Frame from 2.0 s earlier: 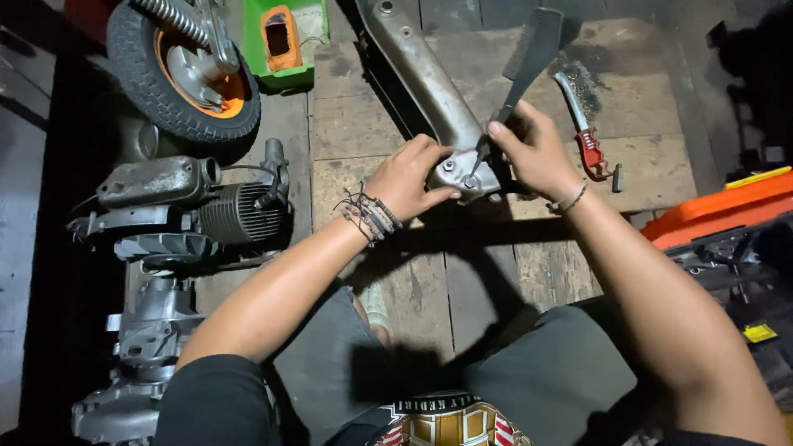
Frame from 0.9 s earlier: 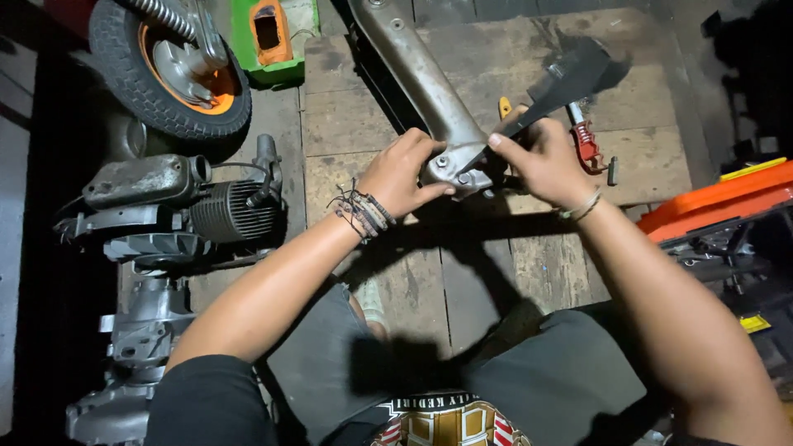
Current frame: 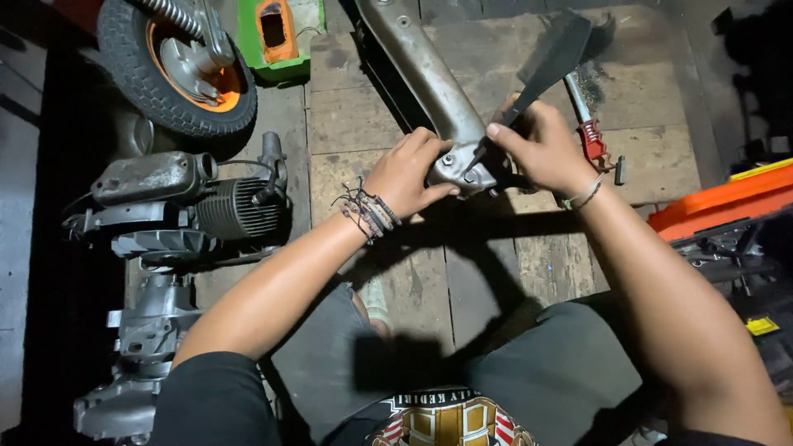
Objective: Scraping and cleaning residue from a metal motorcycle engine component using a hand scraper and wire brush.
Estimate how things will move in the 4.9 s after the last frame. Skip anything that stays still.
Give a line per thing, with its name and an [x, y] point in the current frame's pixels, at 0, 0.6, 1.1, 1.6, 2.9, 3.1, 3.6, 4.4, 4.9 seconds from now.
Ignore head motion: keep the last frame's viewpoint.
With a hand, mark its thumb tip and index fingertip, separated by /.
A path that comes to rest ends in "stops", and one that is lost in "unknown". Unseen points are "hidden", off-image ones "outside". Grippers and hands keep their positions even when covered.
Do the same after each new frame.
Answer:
black comb-like scraping tool with pointed tail: [530, 94] [541, 158] [554, 122] [560, 121] [550, 113] [547, 111] hidden hidden hidden
left hand: [449, 192]/[448, 147] [449, 192]/[449, 149] [451, 191]/[447, 149] [450, 191]/[448, 149] [440, 182]/[437, 146] [438, 182]/[435, 153] stops
right hand: [486, 128]/[495, 124] [472, 165]/[479, 166] [494, 153]/[500, 151] [502, 162]/[507, 160] [478, 136]/[488, 135] [476, 135]/[485, 135] [471, 144]/[472, 142] [464, 179]/[468, 176] [470, 149]/[473, 147]

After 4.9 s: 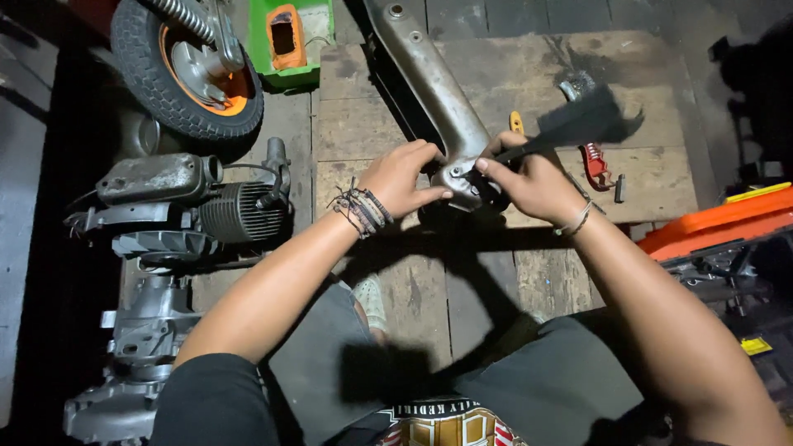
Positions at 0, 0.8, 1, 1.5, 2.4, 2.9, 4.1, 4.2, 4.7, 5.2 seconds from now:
black comb-like scraping tool with pointed tail: hidden [484, 179] [478, 171] [479, 182] [479, 189] [491, 165] [475, 154] [487, 145] [470, 153] [473, 175]
left hand: [447, 193]/[441, 167] [443, 192]/[439, 169] [445, 194]/[440, 171] [445, 194]/[441, 170] [444, 193]/[439, 171] [443, 192]/[440, 171] [444, 192]/[422, 146] [443, 196]/[421, 146] [444, 194]/[426, 134] [446, 193]/[436, 173]
right hand: [478, 162]/[480, 160] [499, 205]/[491, 174] [489, 210]/[490, 171] [500, 222]/[495, 183] [507, 227]/[494, 184] [506, 198]/[497, 168] [484, 159]/[492, 149] [497, 150]/[505, 138] [476, 159]/[488, 151] [464, 195]/[486, 202]

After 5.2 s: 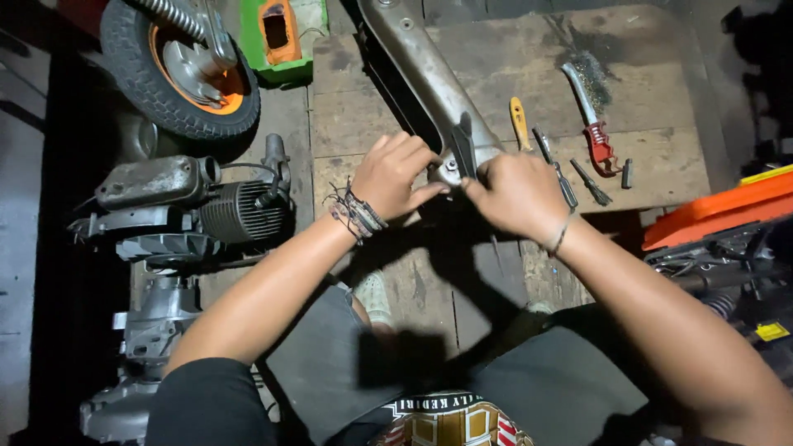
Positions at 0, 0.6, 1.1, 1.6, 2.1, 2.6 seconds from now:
black comb-like scraping tool with pointed tail: [470, 167] [466, 167] [471, 171] [507, 126] [524, 112] [499, 124]
left hand: [442, 186]/[432, 166] [445, 187]/[431, 169] [444, 186]/[429, 172] [441, 186]/[432, 170] [438, 185]/[433, 165] [419, 161]/[416, 130]
right hand: [461, 188]/[485, 194] [455, 188]/[482, 200] [458, 188]/[489, 202] [490, 150]/[513, 160] [526, 133]/[537, 134] [512, 123]/[518, 124]

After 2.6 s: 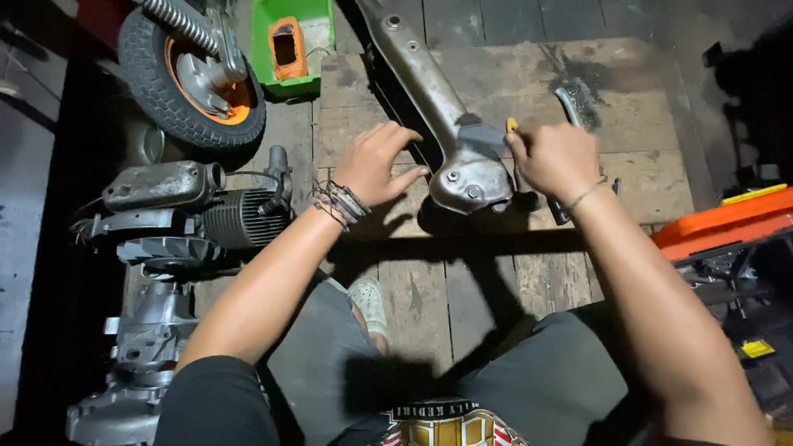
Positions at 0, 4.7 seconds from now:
right hand: [510, 137]/[515, 139] [521, 129]/[504, 125]

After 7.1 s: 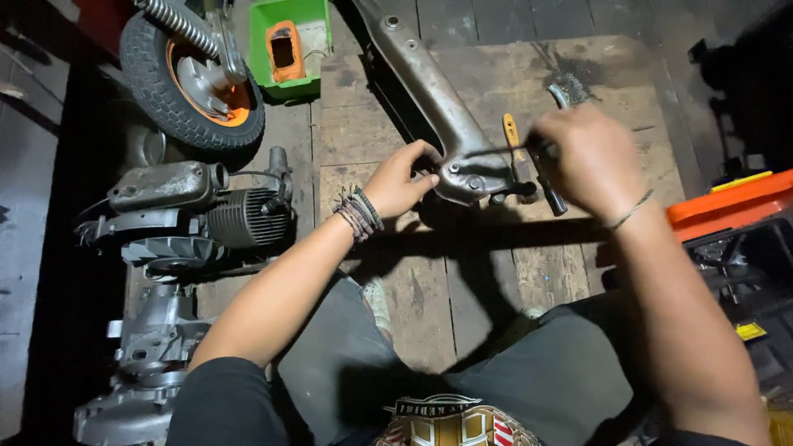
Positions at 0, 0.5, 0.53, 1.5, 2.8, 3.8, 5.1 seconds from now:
black comb-like scraping tool with pointed tail: [511, 149] [507, 136] [518, 124] [521, 127] [503, 153] [493, 156] [484, 173]
right hand: [543, 153]/[533, 142] [529, 149]/[522, 134] [540, 139]/[531, 126] [532, 152]/[532, 140] [515, 153]/[522, 158] [504, 159]/[509, 159] [491, 186]/[506, 193]

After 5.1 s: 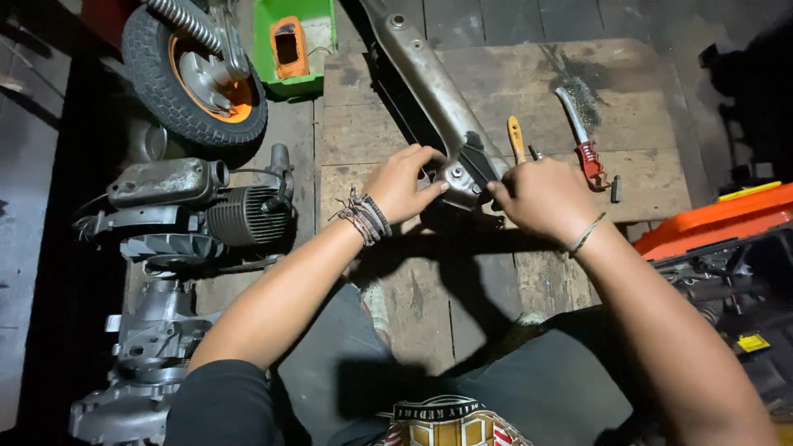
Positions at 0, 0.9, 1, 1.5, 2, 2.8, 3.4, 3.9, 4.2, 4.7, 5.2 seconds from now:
black comb-like scraping tool with pointed tail: [486, 176] [470, 158] [469, 166] [481, 168] [470, 159] [470, 162] [471, 166] [472, 160] [467, 160] [469, 167] [466, 154]
right hand: [493, 189]/[508, 196] [461, 177]/[488, 195] [460, 181]/[487, 199] [481, 180]/[500, 198] [464, 175]/[487, 194] [463, 180]/[484, 190] [465, 181]/[487, 193] [466, 180]/[487, 195] [462, 180]/[482, 191] [463, 183]/[486, 194] [461, 177]/[484, 190]

